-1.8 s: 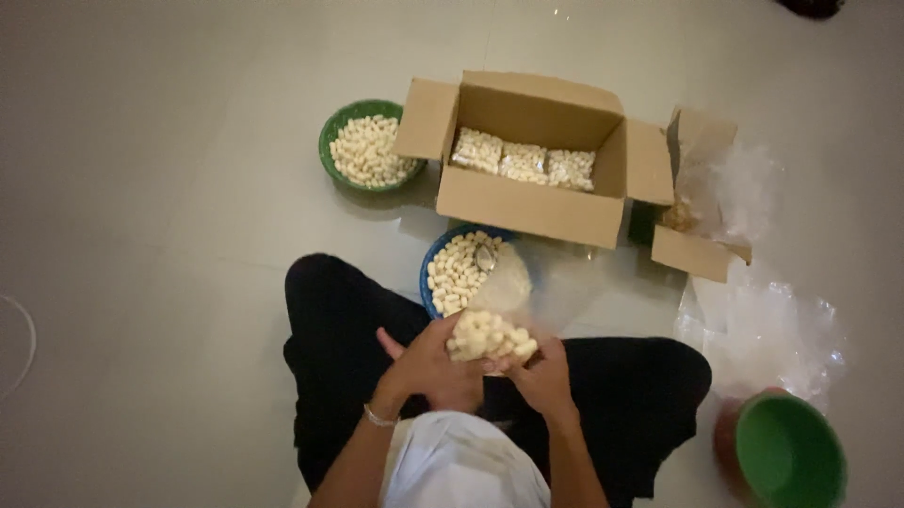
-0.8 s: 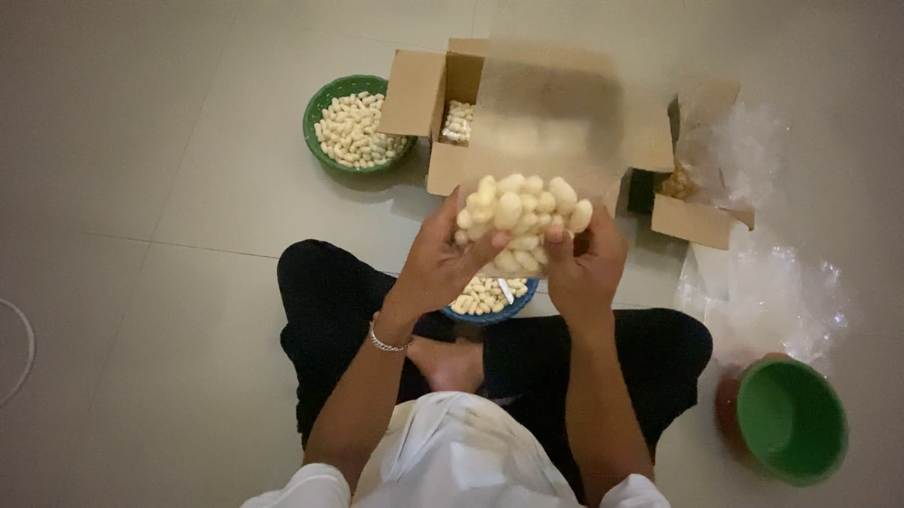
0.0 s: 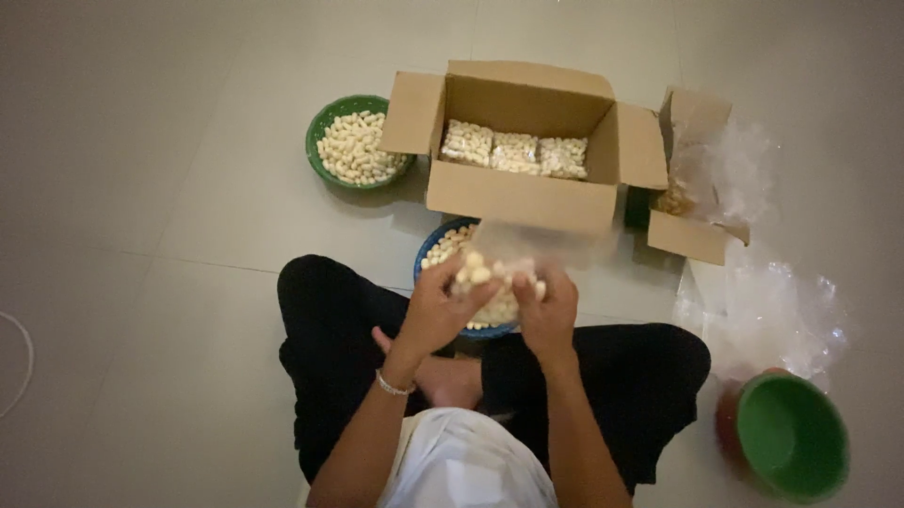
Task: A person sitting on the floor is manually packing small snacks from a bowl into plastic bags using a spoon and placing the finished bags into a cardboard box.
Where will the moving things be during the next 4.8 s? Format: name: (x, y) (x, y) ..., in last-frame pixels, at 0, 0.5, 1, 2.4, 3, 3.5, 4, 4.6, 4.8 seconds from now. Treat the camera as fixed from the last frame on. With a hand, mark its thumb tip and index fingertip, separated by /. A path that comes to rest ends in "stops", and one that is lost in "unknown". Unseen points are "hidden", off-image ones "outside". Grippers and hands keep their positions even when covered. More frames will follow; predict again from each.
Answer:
clear plastic bag full of snacks: (499, 282) (499, 297) (496, 293) (470, 345) (491, 291) (493, 283) (504, 273) (502, 277) (490, 261)
left hand: (499, 276)/(497, 267) (499, 283)/(498, 293) (489, 280)/(490, 275) (464, 304)/(464, 310) (475, 285)/(462, 269) (480, 289)/(474, 256) (511, 247)/(485, 249) (525, 316)/(489, 246) (509, 299)/(458, 235)
right hand: (517, 273)/(525, 279) (507, 288)/(519, 275) (509, 276)/(509, 267) (490, 301)/(486, 307) (532, 283)/(530, 284) (548, 283)/(535, 261) (569, 249)/(552, 236) (543, 275)/(530, 284) (538, 285)/(548, 261)

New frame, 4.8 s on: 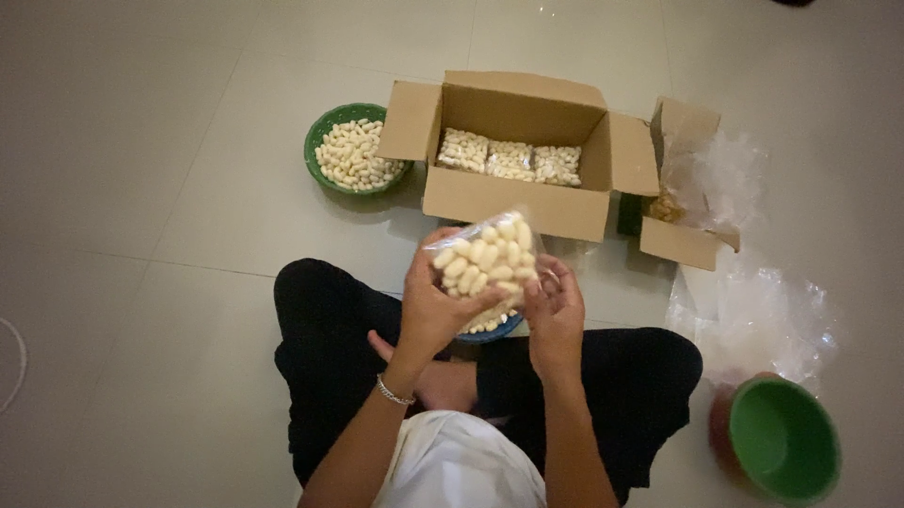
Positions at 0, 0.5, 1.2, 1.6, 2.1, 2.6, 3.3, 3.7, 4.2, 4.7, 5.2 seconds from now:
clear plastic bag full of snacks: (484, 258) (484, 274) (483, 319) (467, 318) (472, 322) (466, 324) (479, 331) (466, 312) (458, 319) (464, 323) (469, 305)
left hand: (503, 293)/(454, 232) (505, 320)/(467, 241) (479, 360)/(470, 299) (468, 293)/(456, 295) (487, 305)/(464, 289) (477, 299)/(471, 303) (495, 335)/(484, 299) (478, 297)/(458, 284) (492, 309)/(474, 303) (487, 331)/(471, 300) (485, 303)/(445, 294)
right hand: (532, 282)/(541, 259) (512, 300)/(545, 263) (493, 306)/(506, 287) (476, 314)/(487, 304) (476, 310)/(485, 304) (470, 316)/(486, 298) (504, 290)/(501, 315) (493, 290)/(504, 283) (473, 322)/(468, 277) (480, 306)/(491, 279) (487, 297)/(501, 288)

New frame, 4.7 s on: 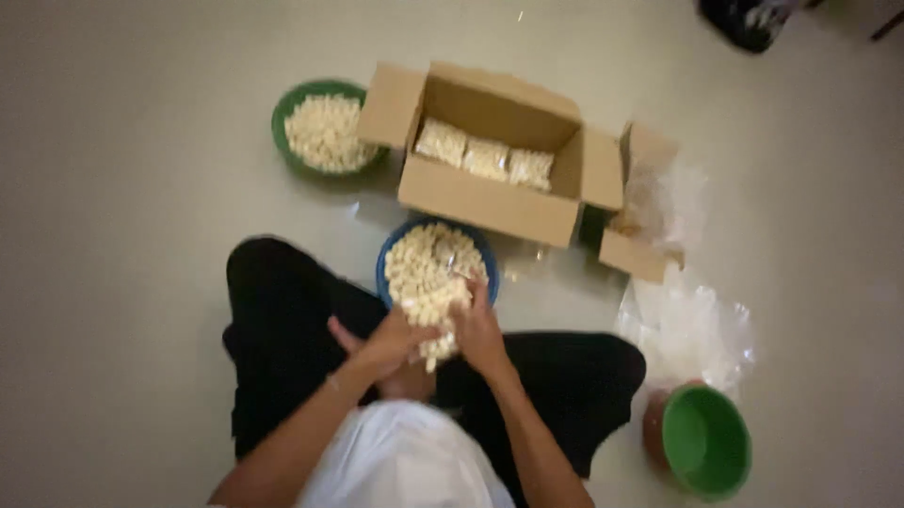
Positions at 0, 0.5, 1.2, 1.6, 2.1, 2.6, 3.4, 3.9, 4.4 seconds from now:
clear plastic bag full of snacks: (435, 319) (441, 301) (542, 159) (521, 156) (441, 132) (436, 150) stops
left hand: (456, 328)/(442, 296) (457, 301)/(415, 288) (324, 238)/(317, 225) (281, 258)/(278, 251) (284, 252)/(278, 244) (285, 258)/(279, 248) (354, 296)/(351, 292) (397, 323)/(395, 316) (445, 308)/(464, 315)
right hand: (450, 303)/(463, 277) (458, 294)/(472, 286) (565, 151)/(566, 165) (537, 142)/(544, 151) (451, 136)/(458, 144) (447, 185)/(461, 159) (651, 303)/(666, 297) (638, 361)/(634, 359) (570, 312)/(575, 298)

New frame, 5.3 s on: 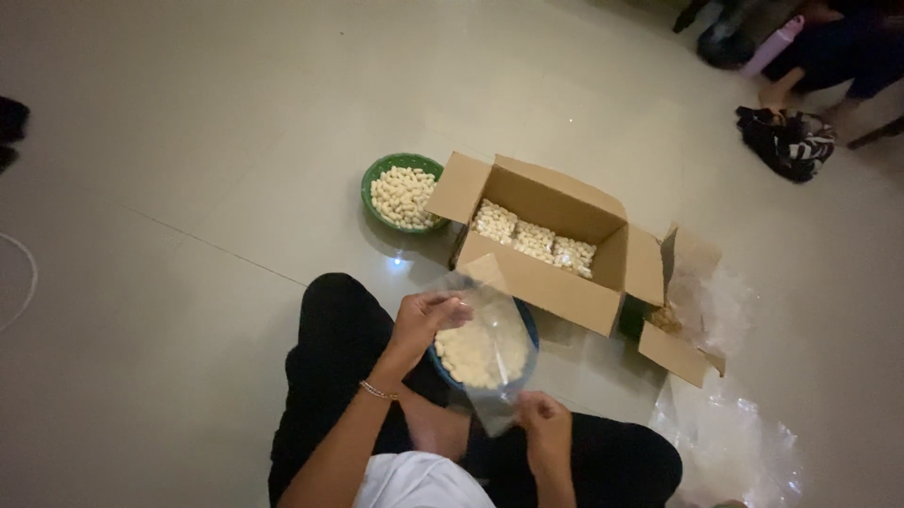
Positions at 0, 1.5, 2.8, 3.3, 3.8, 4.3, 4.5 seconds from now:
clear plastic bag: (487, 343) (479, 340) (472, 336) (485, 311) (478, 319) (482, 329) (468, 332)
left hand: (458, 300)/(466, 297) (470, 369)/(458, 345) (438, 339)/(436, 351) (461, 350)/(468, 322) (440, 320)/(436, 304) (478, 354)/(471, 300) (496, 353)/(477, 327)
right hand: (522, 394)/(516, 402) (474, 361)/(479, 346) (489, 357)/(486, 359) (500, 321)/(508, 301) (504, 324)/(510, 313) (515, 336)/(508, 316) (489, 333)/(492, 312)

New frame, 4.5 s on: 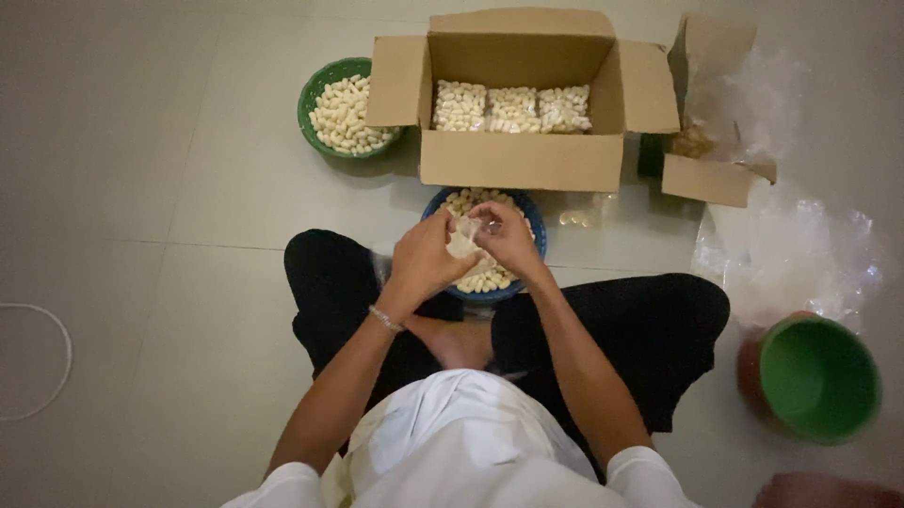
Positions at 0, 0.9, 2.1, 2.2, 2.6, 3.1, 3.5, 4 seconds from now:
clear plastic bag: (449, 243) (438, 236) (436, 231) (437, 232) (438, 233) (439, 230) (437, 232) (430, 235)
metal spoon: hidden (494, 232) (512, 237) (513, 239) (518, 232) (513, 230) (480, 224) (541, 231)
left hand: (478, 258)/(450, 237) (446, 236)/(443, 232) (428, 231)/(438, 217) (432, 234)/(441, 217) (442, 243)/(443, 214) (461, 243)/(463, 210) (467, 242)/(464, 207) (441, 240)/(444, 211)
right hand: (478, 233)/(474, 210) (504, 261)/(514, 258) (538, 242)/(525, 240) (543, 241)/(530, 240) (557, 240)/(543, 235) (560, 226)/(547, 225) (493, 233)/(482, 223) (576, 256)/(567, 250)

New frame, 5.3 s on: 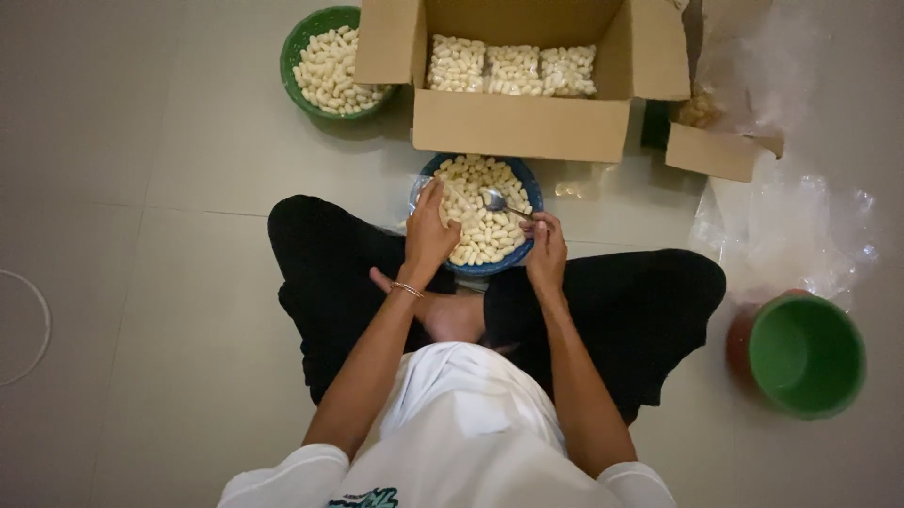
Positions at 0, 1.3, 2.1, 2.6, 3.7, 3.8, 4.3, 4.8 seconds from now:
clear plastic bag: (428, 206) (433, 202) (430, 180) (482, 215) (468, 214) stops
metal spoon: (508, 207) (487, 194) (596, 187) hidden hidden hidden hidden hidden
left hand: (453, 222)/(444, 182) (460, 216)/(454, 172) (409, 206)/(403, 144) (456, 221)/(471, 184) (387, 206)/(400, 196) (396, 208)/(409, 205) (410, 216)/(421, 215) (401, 216)/(413, 214)
right hand: (544, 222)/(534, 217) (510, 206)/(499, 197) (653, 224)/(630, 218) (545, 209)/(531, 212) (536, 209)/(528, 198) (532, 204)/(520, 197) (542, 198)/(535, 185) (510, 218)/(514, 218)

